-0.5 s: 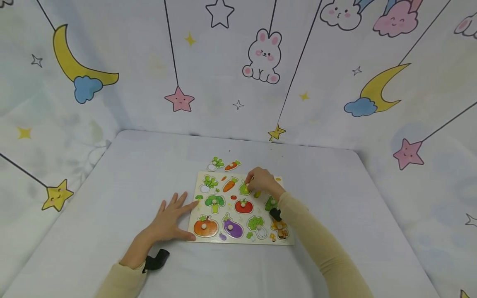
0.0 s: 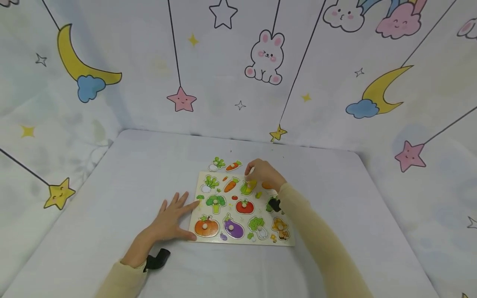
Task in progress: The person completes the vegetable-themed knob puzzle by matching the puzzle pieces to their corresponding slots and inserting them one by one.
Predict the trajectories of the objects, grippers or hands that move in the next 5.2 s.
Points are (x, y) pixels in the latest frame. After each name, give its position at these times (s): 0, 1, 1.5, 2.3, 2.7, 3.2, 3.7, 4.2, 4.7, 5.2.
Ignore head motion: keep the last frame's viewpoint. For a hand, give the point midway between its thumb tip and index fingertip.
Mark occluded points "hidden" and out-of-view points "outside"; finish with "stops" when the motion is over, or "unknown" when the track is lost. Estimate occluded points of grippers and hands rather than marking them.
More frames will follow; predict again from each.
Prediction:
orange carrot puzzle piece: (233, 166) (231, 167) (231, 183) (228, 185) stops
white radish puzzle piece: (216, 165) (216, 165) (216, 165) (216, 165) (216, 165) (216, 165) (215, 166) (214, 170) (209, 186) (208, 186)
right hand: (247, 179) (234, 167) (232, 182) (230, 188) (227, 181) (219, 162) (216, 165) (214, 170) (208, 186) (208, 186)

